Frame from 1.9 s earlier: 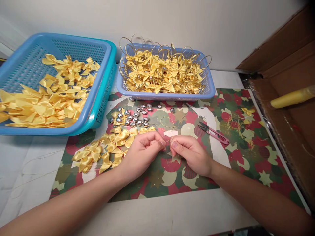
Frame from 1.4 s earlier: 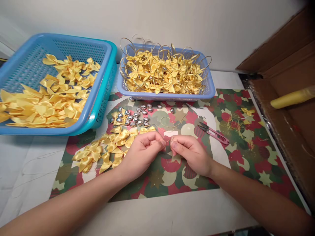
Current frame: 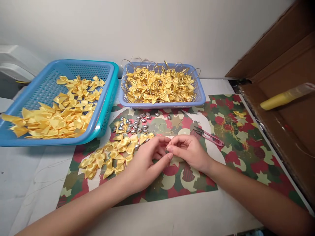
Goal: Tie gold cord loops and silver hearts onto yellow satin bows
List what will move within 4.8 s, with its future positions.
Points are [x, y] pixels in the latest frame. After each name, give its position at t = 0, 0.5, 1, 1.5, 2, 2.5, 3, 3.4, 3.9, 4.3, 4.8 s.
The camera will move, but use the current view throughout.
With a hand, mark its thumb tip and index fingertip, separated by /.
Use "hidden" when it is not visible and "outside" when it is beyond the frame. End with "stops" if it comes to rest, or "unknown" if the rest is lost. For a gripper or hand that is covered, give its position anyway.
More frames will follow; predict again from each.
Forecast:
thin gold thread: [168, 146] [169, 145] [164, 155] [166, 152] [166, 151] [166, 151] [165, 151] [165, 151] [166, 151] stops
left hand: [173, 153]/[173, 146] [169, 148]/[162, 157] [162, 147]/[157, 158] [165, 150]/[160, 160] [164, 148]/[161, 159] [164, 148]/[161, 157] [165, 148]/[161, 158] [164, 147]/[159, 157] [165, 148]/[160, 158] [166, 148]/[160, 158] [164, 146]/[159, 157]
right hand: [166, 148]/[169, 151] [171, 142]/[173, 147] [165, 150]/[169, 162] [167, 149]/[170, 165] [166, 149]/[171, 166] [166, 149]/[171, 164] [165, 150]/[171, 163] [165, 149]/[170, 163] [165, 149]/[171, 162] [165, 148]/[171, 162] [169, 145]/[176, 160]

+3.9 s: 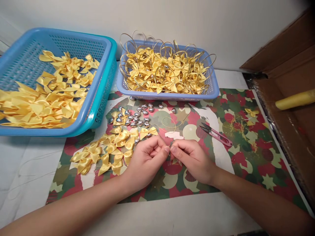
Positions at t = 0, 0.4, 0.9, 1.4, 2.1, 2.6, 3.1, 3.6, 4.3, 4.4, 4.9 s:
left hand: [170, 146]/[164, 157] [172, 147]/[163, 157] [169, 144]/[163, 155] [172, 146]/[172, 151] [172, 145]/[166, 154] [169, 151]/[167, 156] [168, 151]/[166, 157] [168, 149]/[166, 157] stops
right hand: [169, 147]/[176, 162] [170, 146]/[175, 161] [174, 143]/[181, 159] [174, 143]/[181, 161] [177, 148]/[182, 160] [175, 150]/[185, 160] stops

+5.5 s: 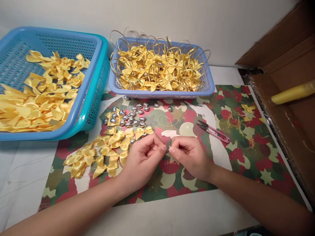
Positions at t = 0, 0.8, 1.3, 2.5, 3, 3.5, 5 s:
right hand: [168, 148]/[179, 159] [169, 148]/[178, 159] [168, 149]/[178, 160] [169, 148]/[179, 160] [169, 149]/[179, 160] [169, 148]/[178, 161] [172, 143]/[173, 153]

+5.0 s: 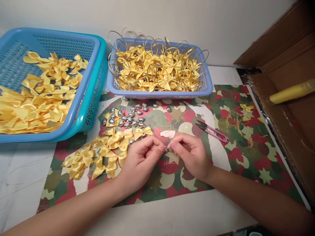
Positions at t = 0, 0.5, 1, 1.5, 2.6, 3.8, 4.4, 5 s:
right hand: [171, 143]/[171, 153] [168, 147]/[166, 151] [171, 142]/[169, 146] [169, 145]/[171, 151] [170, 147]/[176, 159] stops

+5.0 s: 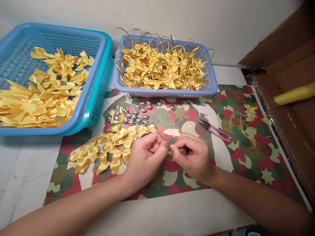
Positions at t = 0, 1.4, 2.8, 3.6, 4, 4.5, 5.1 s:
thin gold thread: [169, 146] [171, 136] [171, 141] [174, 140] [172, 142] [172, 142] [169, 145]
left hand: [166, 142]/[163, 154] [164, 139]/[160, 150] [170, 139]/[173, 144] [172, 143]/[172, 150] [173, 145]/[172, 153] [174, 142]/[166, 151] [166, 142]/[159, 151]
right hand: [174, 145]/[180, 157] [179, 131]/[176, 138] [167, 150]/[169, 152] [173, 143]/[172, 141] [172, 142]/[175, 148] [173, 141]/[177, 149] [170, 146]/[176, 159]

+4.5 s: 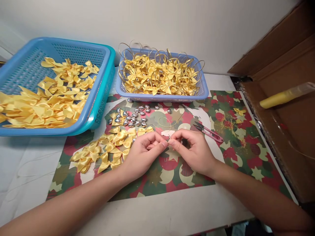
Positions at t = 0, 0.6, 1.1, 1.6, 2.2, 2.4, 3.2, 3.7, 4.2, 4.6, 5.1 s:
left hand: [170, 141]/[163, 150] [163, 141]/[156, 150] stops
right hand: [169, 141]/[173, 148] [167, 146]/[172, 157] stops

